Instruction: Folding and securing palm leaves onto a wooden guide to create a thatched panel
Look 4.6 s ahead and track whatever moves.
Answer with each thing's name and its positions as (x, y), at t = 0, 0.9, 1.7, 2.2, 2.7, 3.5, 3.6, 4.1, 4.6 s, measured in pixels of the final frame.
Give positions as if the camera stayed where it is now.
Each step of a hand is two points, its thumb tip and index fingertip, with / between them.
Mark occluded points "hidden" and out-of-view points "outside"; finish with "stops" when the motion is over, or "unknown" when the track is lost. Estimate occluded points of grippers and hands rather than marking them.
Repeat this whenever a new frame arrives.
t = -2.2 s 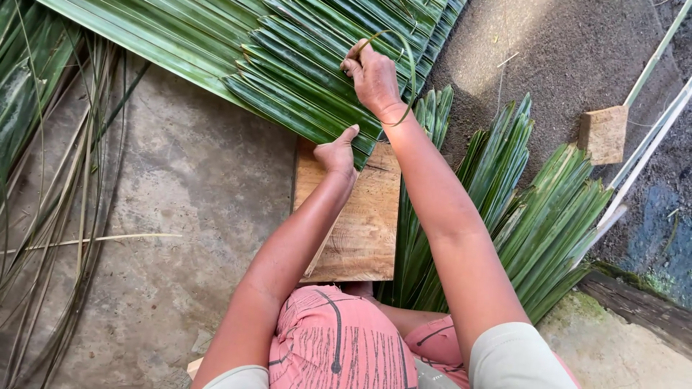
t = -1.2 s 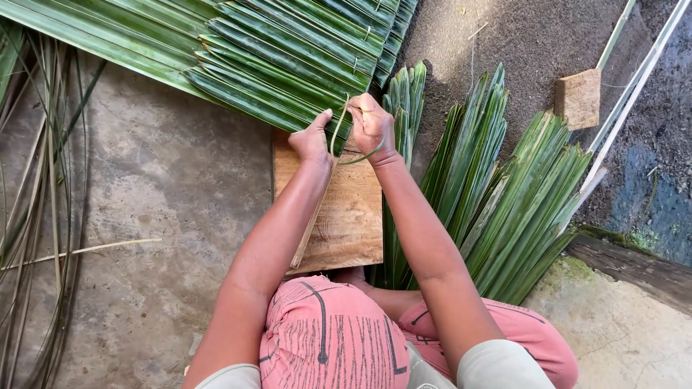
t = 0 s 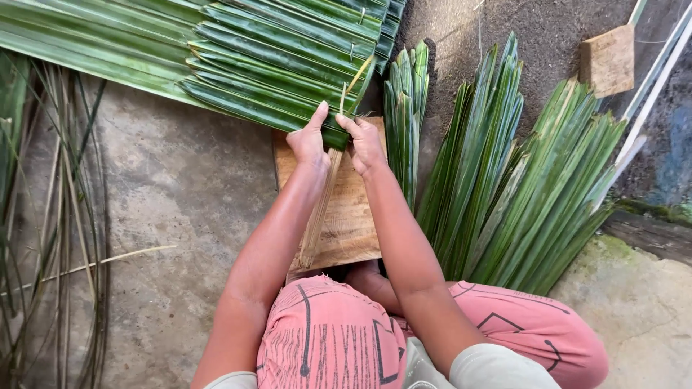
thatched palm panel on wooden stick: (265, 59) (276, 39) (273, 43) (272, 49) (278, 49) (269, 50) (270, 50) (272, 50) (280, 48)
thin stitching strip: (355, 80) (354, 70) (345, 88) (348, 92) (357, 90) (360, 97) (358, 101) (266, 217) (332, 102)
left hand: (328, 100)/(312, 113) (328, 98)/(311, 107) (333, 95)/(314, 110) (335, 95)/(314, 104) (337, 104)/(316, 100) (331, 107)/(312, 118) (332, 109)/(313, 120) (334, 109)/(322, 127) (306, 99)/(302, 113)
right hand: (338, 115)/(338, 112) (356, 99)/(347, 88) (339, 108)/(337, 113) (338, 109)/(338, 116) (336, 103)/(340, 114) (335, 123)/(334, 118) (335, 122)/(335, 122) (331, 188)/(331, 188) (352, 45)/(331, 38)

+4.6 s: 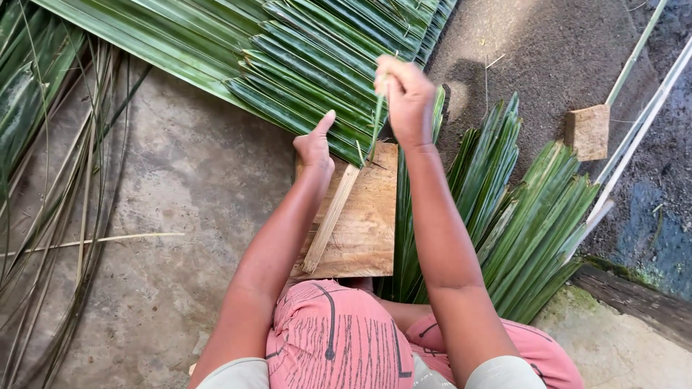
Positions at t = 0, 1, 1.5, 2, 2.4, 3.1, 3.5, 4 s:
thatched palm panel on wooden stick: (314, 65) (306, 59) (309, 62) (316, 64) (318, 65) (333, 40) (354, 9) outside
thin stitching strip: (378, 117) (350, 126) (358, 118) (412, 98) (444, 115) (495, 184) stops
left hand: (329, 115)/(321, 127) (331, 108)/(318, 116) (335, 108)/(320, 114) (350, 125)/(335, 130) (355, 122)/(337, 122) (337, 140)/(339, 150) (345, 203)/(344, 200) (350, 190)/(340, 177)
right hand: (388, 73)/(373, 64) (329, 99)/(331, 102) (328, 102)/(330, 95) (365, 131)/(351, 143) (381, 156)/(369, 187) (383, 182)/(366, 167) (371, 145)/(367, 142) (374, 132)/(387, 129)

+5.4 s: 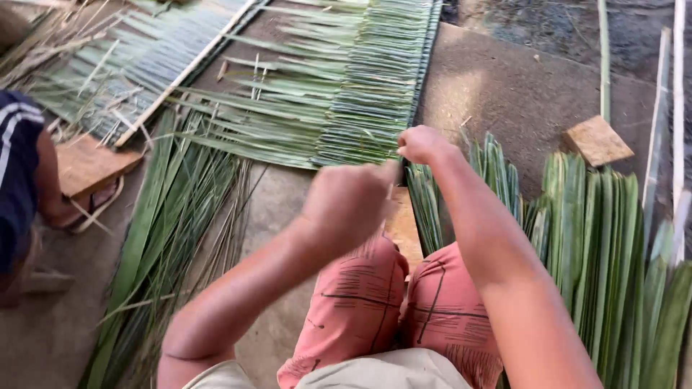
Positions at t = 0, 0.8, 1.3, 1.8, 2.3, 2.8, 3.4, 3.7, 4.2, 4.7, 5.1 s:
thatched palm panel on wooden stick: (357, 92) (342, 87) stops
bunch of loose palm leaves: (495, 178) (495, 178) (495, 178) (479, 163) (478, 170) (467, 162) (462, 148) (466, 161) (449, 133) (448, 134) (453, 137)
left hand: (376, 206)/(382, 189) (310, 225)/(304, 223) (331, 194)/(329, 189) (330, 204)/(328, 198) (323, 211)/(322, 206) (323, 213)/(321, 209) (321, 209)/(320, 205) (313, 211)/(312, 207) (316, 207)/(315, 203) (313, 210)/(312, 206) (319, 208)/(318, 205)
right hand: (402, 154)/(405, 153) (487, 140)/(493, 138) (469, 179)/(470, 176) (455, 194)/(460, 184) (492, 195)/(500, 188) (484, 198)/(501, 193) (456, 182)/(461, 187) (481, 208)/(507, 202) (437, 183)/(446, 179) (455, 180)/(469, 182) (488, 197)/(495, 198)

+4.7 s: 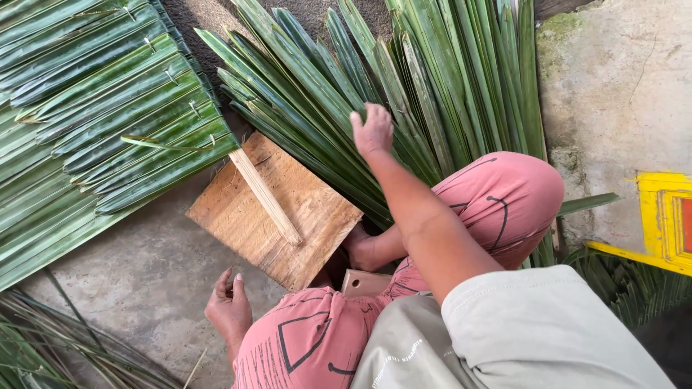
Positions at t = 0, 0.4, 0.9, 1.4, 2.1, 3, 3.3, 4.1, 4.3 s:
long palm leaf with curled tip: hidden hidden hidden (431, 89) (430, 38) (264, 148) (274, 141) stops
bunch of loose palm leaves: (344, 103) (352, 99) (348, 91) (279, 102) stops
left hand: (238, 278)/(230, 271) (243, 271)/(236, 264) (231, 287)/(223, 283) (239, 276)/(231, 269) (246, 265)/(238, 257) (220, 168)/(227, 174) (228, 158)/(235, 165) (245, 147)/(247, 157) (245, 146)/(249, 157)
right hand: (353, 111)/(366, 101) (392, 105)/(399, 101) (384, 99)/(410, 95) (416, 79)/(418, 68) outside (273, 138)/(274, 139) (274, 144)/(272, 135) (270, 149)/(267, 137) (271, 147)/(266, 137)

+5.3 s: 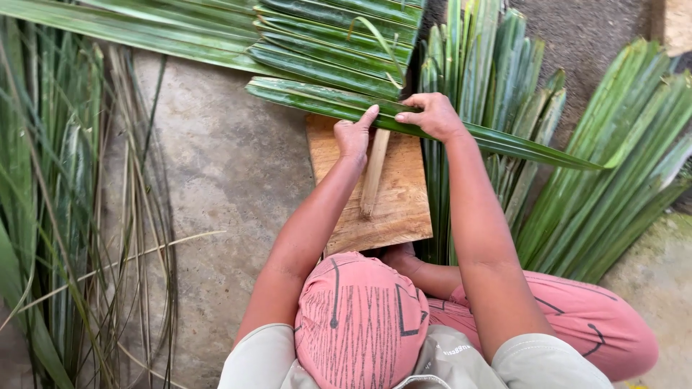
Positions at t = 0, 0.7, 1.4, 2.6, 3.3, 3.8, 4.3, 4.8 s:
long palm leaf with curled tip: (400, 119) (400, 116) (409, 120) (316, 99) (307, 105) (304, 105) (302, 101) (303, 107)
left hand: (377, 105)/(365, 116) (382, 98)/(362, 119) (377, 103)/(363, 112) (335, 85)/(337, 100) (364, 101)/(353, 110) (360, 98)/(350, 109) (366, 96)/(356, 106) (360, 100)/(350, 109)
right hand: (395, 122)/(398, 108) (390, 121)/(399, 110) (384, 118)/(401, 110) (385, 109)/(392, 101) (383, 94)/(390, 101) (387, 90)/(399, 85) (384, 85)/(380, 81) (400, 97)/(403, 91)

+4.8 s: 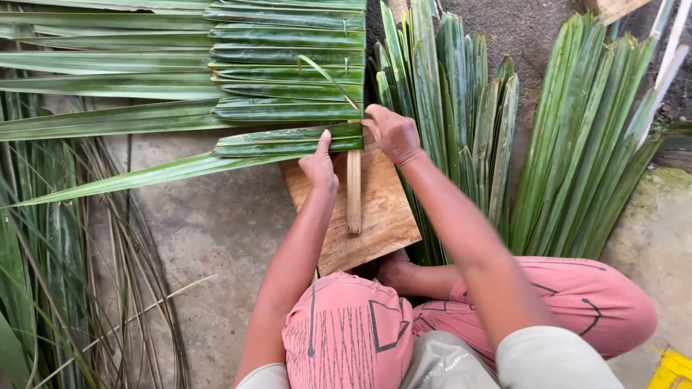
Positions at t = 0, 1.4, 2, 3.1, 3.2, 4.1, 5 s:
long palm leaf with curled tip: (272, 145) (277, 123) (256, 128) (269, 121) stops
long dark green palm leaf: hidden hidden hidden (568, 147) (566, 146) (472, 34) (365, 147)
left hand: (328, 128)/(321, 136) (332, 110)/(321, 120) (323, 113)/(308, 120) (313, 133)/(315, 136) (309, 138)/(311, 142) (329, 162)/(324, 151) (322, 142)/(320, 149)
right hand: (365, 119)/(367, 113) (367, 121)/(368, 119) (325, 112)/(338, 107) (537, 155)/(565, 150) (551, 155)/(563, 147) (514, 31)/(568, 41) (373, 148)/(371, 142)

